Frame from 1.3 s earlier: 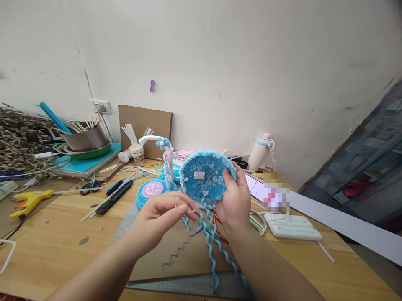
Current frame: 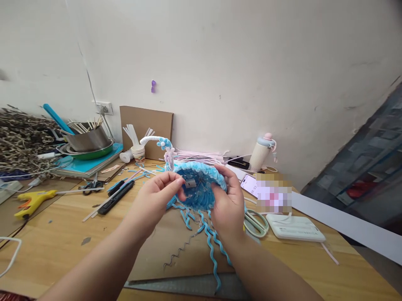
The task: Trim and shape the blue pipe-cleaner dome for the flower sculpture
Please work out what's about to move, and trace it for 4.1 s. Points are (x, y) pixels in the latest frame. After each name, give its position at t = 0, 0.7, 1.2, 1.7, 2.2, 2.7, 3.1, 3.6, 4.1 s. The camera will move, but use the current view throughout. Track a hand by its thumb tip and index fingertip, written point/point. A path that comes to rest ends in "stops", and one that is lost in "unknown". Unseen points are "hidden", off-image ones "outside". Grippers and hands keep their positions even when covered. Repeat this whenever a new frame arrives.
blue pipe-cleaner dome: (200, 184) (199, 184) (200, 184) (180, 207) (170, 229) (175, 232) stops
left hand: (184, 180)/(184, 188) (153, 178)/(169, 167) (166, 191)/(173, 169) (174, 206)/(176, 192) (170, 209)/(171, 202) (174, 212)/(174, 212) (169, 209)/(170, 217) (170, 210)/(170, 217) (171, 213)/(173, 223)
right hand: (213, 183)/(216, 168) (220, 172)/(223, 164) (221, 171)/(223, 164) (192, 190)/(194, 180) (178, 214)/(170, 199) (172, 205)/(175, 211) (171, 207)/(174, 212) (172, 207)/(173, 210) (170, 204)/(173, 210)

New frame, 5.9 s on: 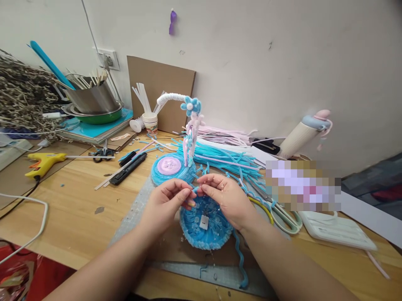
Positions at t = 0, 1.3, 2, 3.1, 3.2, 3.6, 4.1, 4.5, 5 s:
blue pipe-cleaner dome: (206, 222) (208, 226) (208, 222) (233, 113) (243, 112) (248, 119) (211, 93) (192, 83) (196, 89)
left hand: (193, 190)/(191, 193) (195, 193)/(195, 197) (179, 181)/(174, 190) (180, 120)/(181, 101) (186, 118)/(189, 98) (197, 123)/(201, 105) (163, 109)/(160, 88) (150, 100)/(138, 81) (155, 106)/(142, 86)
right hand: (199, 186)/(199, 183) (196, 192)/(198, 192) (211, 196)/(209, 198) unknown

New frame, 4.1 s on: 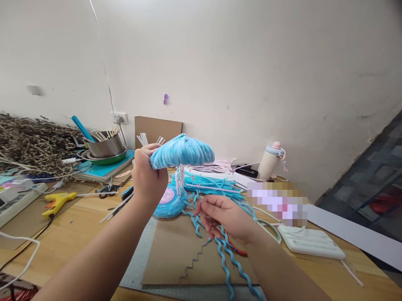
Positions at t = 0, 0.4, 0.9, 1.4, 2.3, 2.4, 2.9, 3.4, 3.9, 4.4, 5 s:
blue pipe-cleaner dome: (183, 152) (174, 149) (176, 151) (219, 198) (220, 172) (220, 174) (234, 171) (225, 186) (218, 198) (203, 196) (189, 195)
left hand: (160, 161)/(159, 155) (154, 158)/(149, 154) (156, 160)/(151, 155) (197, 186)/(190, 180) (203, 181)/(203, 190) (205, 183)/(204, 194) (207, 199)/(207, 207) (202, 212)/(201, 222) (198, 218)/(197, 220) (188, 199)/(194, 199) (181, 201)/(183, 194)
right hand: (202, 203)/(198, 215) (212, 208)/(207, 211) (208, 212)/(214, 220) (222, 202)/(228, 171) (222, 179)/(221, 170) (223, 177)/(222, 170) (239, 178)/(245, 161) (233, 190)/(237, 168) (232, 193)/(229, 178) (216, 197)/(211, 180) (213, 183)/(205, 179)

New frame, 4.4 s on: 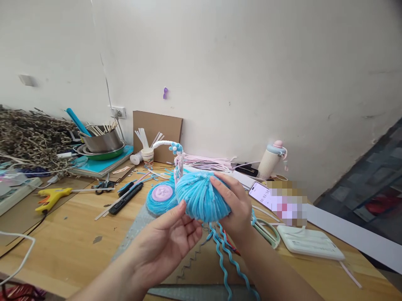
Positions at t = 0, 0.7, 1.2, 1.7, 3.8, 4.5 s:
blue pipe-cleaner dome: (202, 196) (188, 195) (197, 192) (173, 185) (156, 161) (157, 160)
wavy blue pipe cleaner: (222, 263) (222, 263) (222, 263) (222, 263) (196, 221) (191, 229)
left hand: (186, 198)/(192, 199) (178, 201)/(181, 193) (168, 198)/(169, 175) (164, 181)/(165, 163) (149, 159)/(149, 150) (149, 159)/(150, 150)
right hand: (215, 197)/(212, 179) (213, 182)/(204, 177) (218, 181)/(211, 179) (213, 207)/(217, 219) (208, 237)/(212, 245) (199, 248)/(202, 250)

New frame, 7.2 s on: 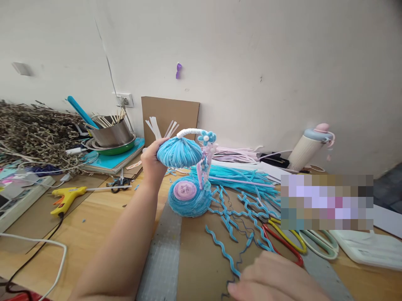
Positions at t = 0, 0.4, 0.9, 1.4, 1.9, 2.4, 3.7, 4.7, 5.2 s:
blue pipe-cleaner dome: (180, 153) (178, 150) (178, 151) (174, 154) (200, 233) (197, 257) stops
flower stand with blue base and white curved stem: (190, 191) (190, 191) (190, 191) (190, 191) (190, 191) (190, 189) (199, 185) (197, 197) (197, 197)
left hand: (169, 152)/(170, 140) (167, 151)/(170, 139) (165, 152)/(169, 139) (163, 155)/(165, 143) (185, 222)/(189, 203) (155, 254)/(184, 217) (182, 197)/(185, 196) (181, 139)/(181, 144) (183, 150)/(183, 151)

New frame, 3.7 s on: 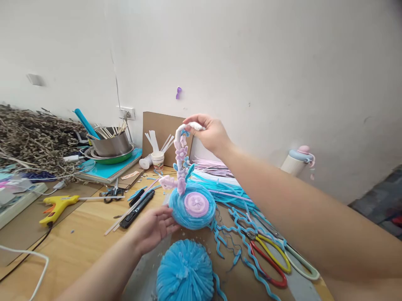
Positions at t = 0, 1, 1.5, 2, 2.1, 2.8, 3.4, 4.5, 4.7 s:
flower stand with blue base and white curved stem: (191, 199) (189, 211) stops
left hand: (174, 210)/(177, 209) (176, 156)/(177, 160) (177, 166)/(178, 166) (177, 165)/(177, 167) (175, 163)/(175, 164) (175, 153)/(172, 159) (175, 153)/(174, 159) (180, 150)/(177, 156) (179, 151)/(177, 156)
right hand: (186, 127)/(184, 126) (188, 145)/(192, 158) (191, 146)/(194, 154) (186, 139)/(191, 152) (186, 138)/(192, 153) (191, 147)/(190, 149) (196, 142)/(194, 143) stops

